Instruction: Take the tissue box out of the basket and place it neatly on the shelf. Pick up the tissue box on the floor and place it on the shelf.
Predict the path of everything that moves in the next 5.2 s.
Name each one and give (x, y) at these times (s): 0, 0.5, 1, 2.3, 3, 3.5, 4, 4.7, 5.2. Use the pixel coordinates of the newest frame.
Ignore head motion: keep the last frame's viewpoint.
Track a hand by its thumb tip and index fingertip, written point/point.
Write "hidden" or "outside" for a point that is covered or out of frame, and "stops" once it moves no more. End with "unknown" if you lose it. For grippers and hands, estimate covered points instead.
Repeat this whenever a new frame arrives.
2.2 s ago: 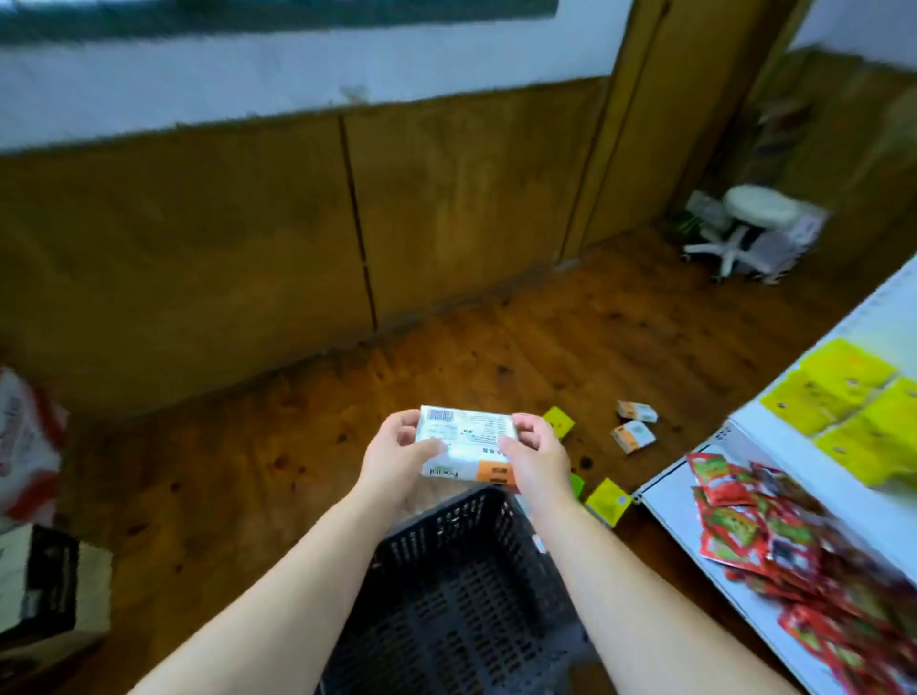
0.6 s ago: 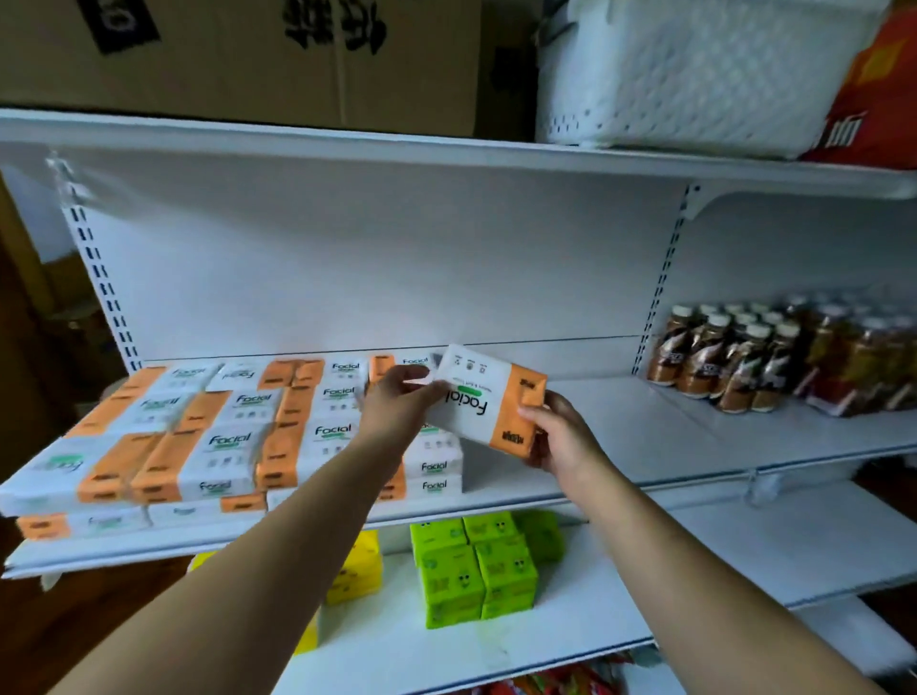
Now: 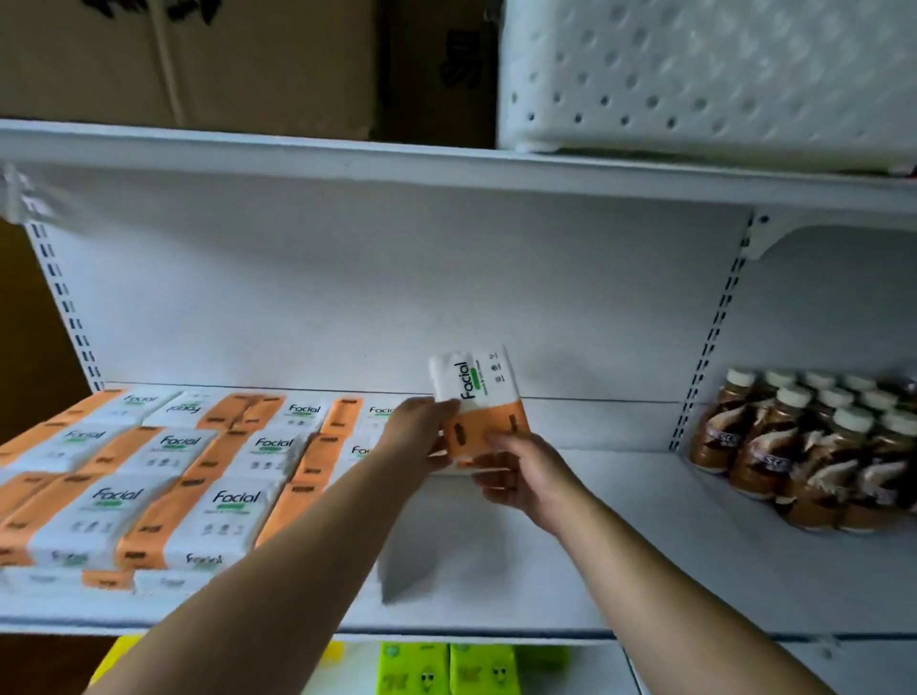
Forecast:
white and orange Facial tissue pack: (477, 404) (466, 423) (448, 428) hidden hidden hidden hidden (447, 426) (447, 426)
left hand: (460, 408)/(457, 408) (425, 400)/(408, 397) (427, 439)/(427, 424) outside outside unknown
right hand: (482, 438)/(475, 446) (495, 411)/(497, 412) (468, 431)/(471, 439) unknown

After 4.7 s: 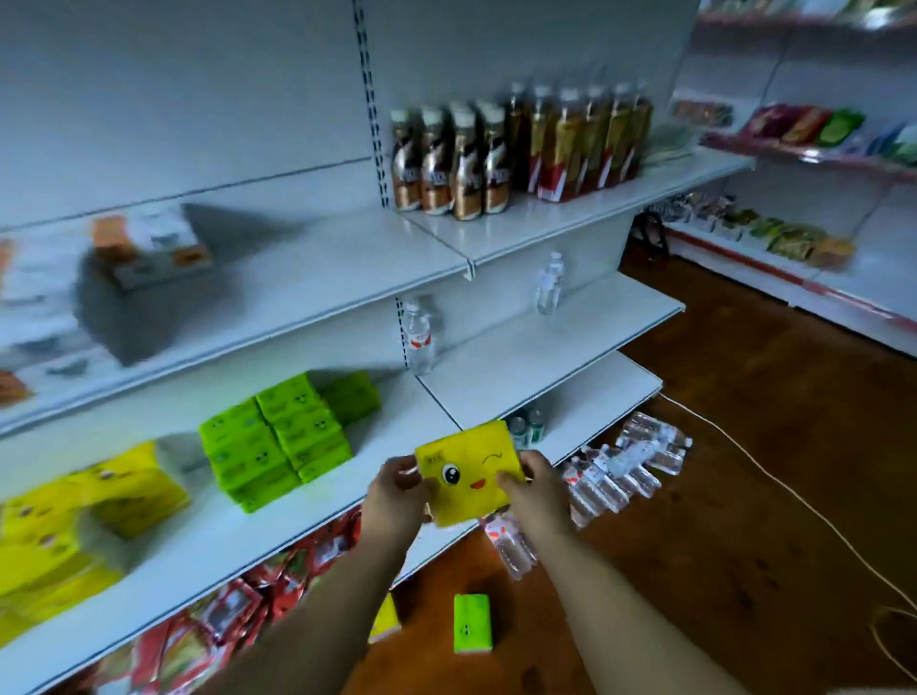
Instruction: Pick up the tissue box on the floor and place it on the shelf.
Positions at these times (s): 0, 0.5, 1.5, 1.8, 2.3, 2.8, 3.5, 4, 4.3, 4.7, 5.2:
yellow winking-face tissue pack: (470, 473) (222, 526) (116, 548) (161, 542) (148, 537) stops
green smiley-face tissue pack: (471, 622) (471, 622) (471, 622) (471, 622) (471, 622) (471, 622) (471, 622) (471, 622) (471, 622) (473, 610) (445, 501)
left hand: (426, 488)/(422, 467) (171, 577)/(147, 558) (78, 581)/(73, 569) (142, 568)/(139, 555) (130, 569)/(112, 576) (150, 570)/(144, 564) (411, 573)/(407, 566) (451, 633)/(447, 625) unknown
right hand: (498, 478)/(500, 473) (260, 513)/(260, 502) (154, 549)/(156, 542) (196, 528)/(192, 528) (174, 530)/(188, 524) (208, 540)/(211, 533) (489, 563)/(488, 567) (487, 622)/(492, 615) (481, 634)/(492, 627) (483, 622)/(488, 602) (464, 503)/(458, 477)

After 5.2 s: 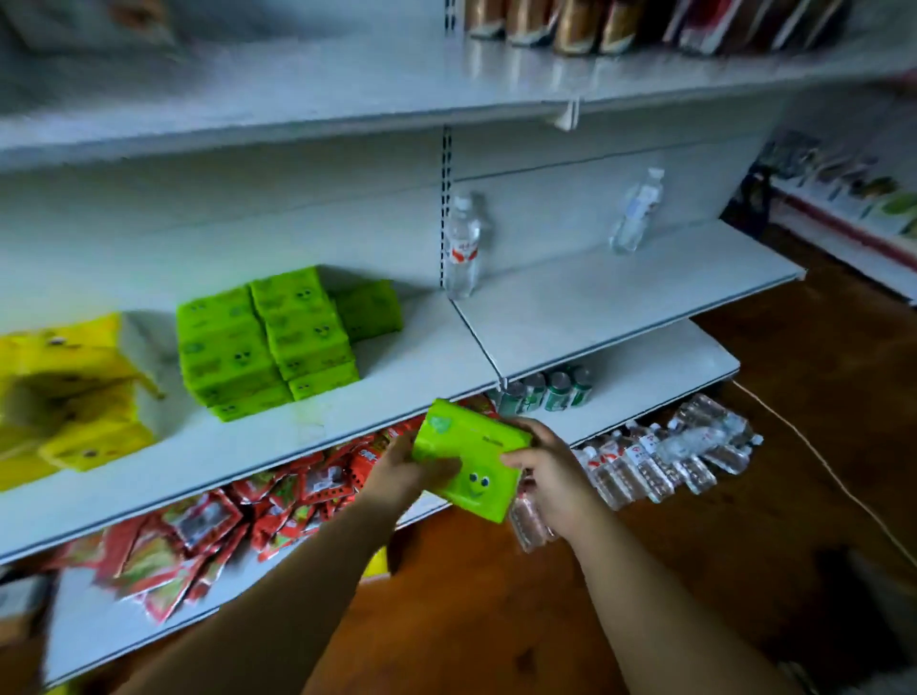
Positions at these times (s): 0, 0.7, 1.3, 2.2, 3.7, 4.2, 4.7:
green smiley-face tissue pack: (471, 459) (211, 295) (378, 255) (380, 287) hidden hidden (356, 280)
green smiley-face tissue pack: hidden hidden hidden hidden outside outside (685, 611)
left hand: (462, 473)/(446, 449) (226, 354)/(208, 361) (363, 293)/(362, 289) (365, 286)/(361, 300) unknown
right hand: (497, 466)/(494, 428) (295, 337)/(300, 301) (409, 276)/(416, 274) (401, 288)/(402, 292) outside outside (714, 622)/(698, 581)

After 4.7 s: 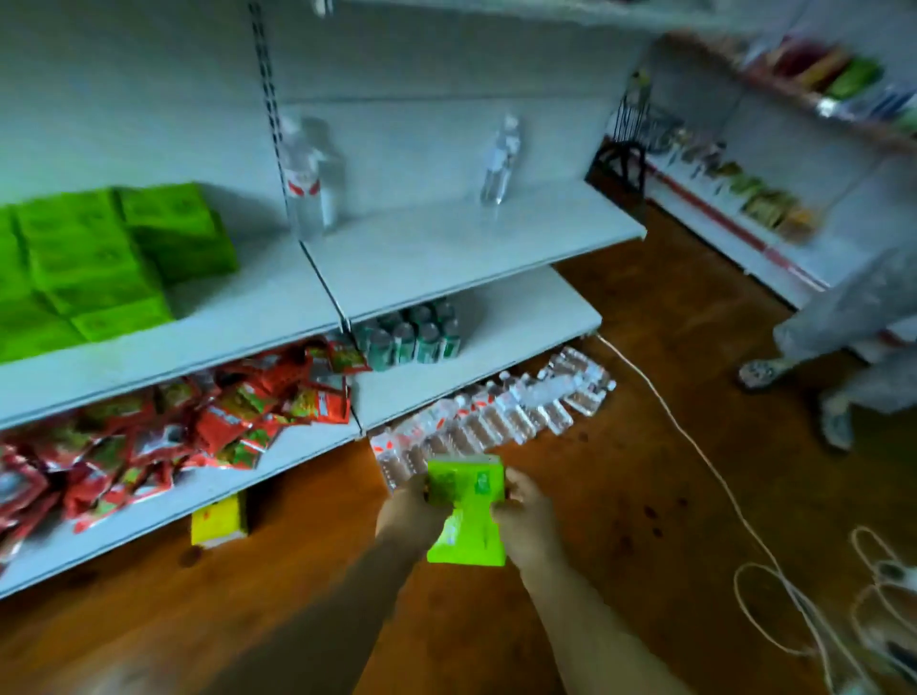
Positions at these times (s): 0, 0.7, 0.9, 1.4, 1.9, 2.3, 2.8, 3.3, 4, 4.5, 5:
green smiley-face tissue pack: (466, 510) (175, 216) (167, 231) (194, 271) (216, 299) (206, 284) (219, 278) stops
yellow winking-face tissue pack: (219, 520) (219, 520) (219, 520) (219, 520) (219, 520) (219, 520) (219, 520) (219, 520) (219, 520) (217, 528) (180, 550)
left hand: (448, 496)/(439, 479) (106, 217)/(79, 185) (104, 233)/(78, 220) (161, 293)/(150, 288) (192, 324)/(181, 325) (201, 311)/(175, 313) (182, 298)/(176, 304) (56, 401)/(70, 397) (160, 544)/(155, 536) (199, 548)/(203, 536) (162, 555)/(146, 559)
right hand: (490, 516)/(485, 485) (192, 171)/(177, 145) (174, 196)/(159, 170) (201, 246)/(212, 237) (232, 289)/(251, 268) (230, 289)/(240, 287) (230, 264)/(248, 265) (197, 360)/(217, 363) (234, 521)/(251, 510) (222, 531)/(238, 516) (203, 553)/(206, 534)

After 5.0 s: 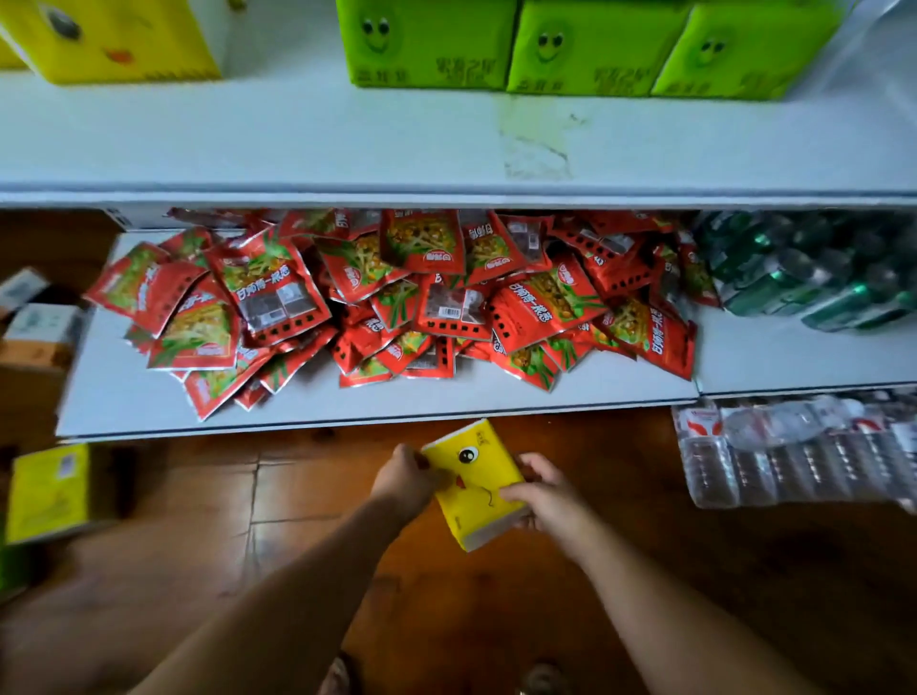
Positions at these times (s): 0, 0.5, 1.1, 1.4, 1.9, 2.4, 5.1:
yellow winking-face tissue pack: (476, 483) (317, 283) outside outside outside outside outside
left hand: (447, 475)/(428, 471) (154, 299)/(183, 253) outside outside outside unknown
right hand: (496, 498)/(502, 471) (391, 260)/(404, 175) outside outside outside outside unknown

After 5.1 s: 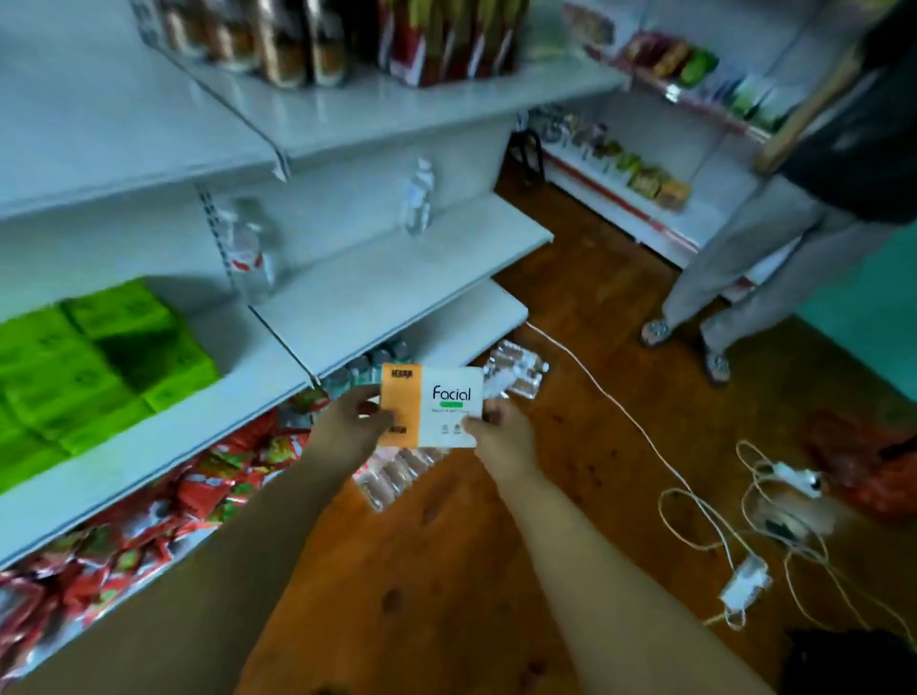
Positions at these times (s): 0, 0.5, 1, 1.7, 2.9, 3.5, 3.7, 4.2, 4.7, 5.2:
white and orange Facial tissue pack: (431, 406) (177, 221) outside outside outside outside hidden hidden hidden hidden
left hand: (398, 417)/(395, 394) (47, 225)/(46, 203) outside outside outside unknown
right hand: (464, 425)/(462, 418) (202, 203)/(213, 207) outside outside outside outside unknown

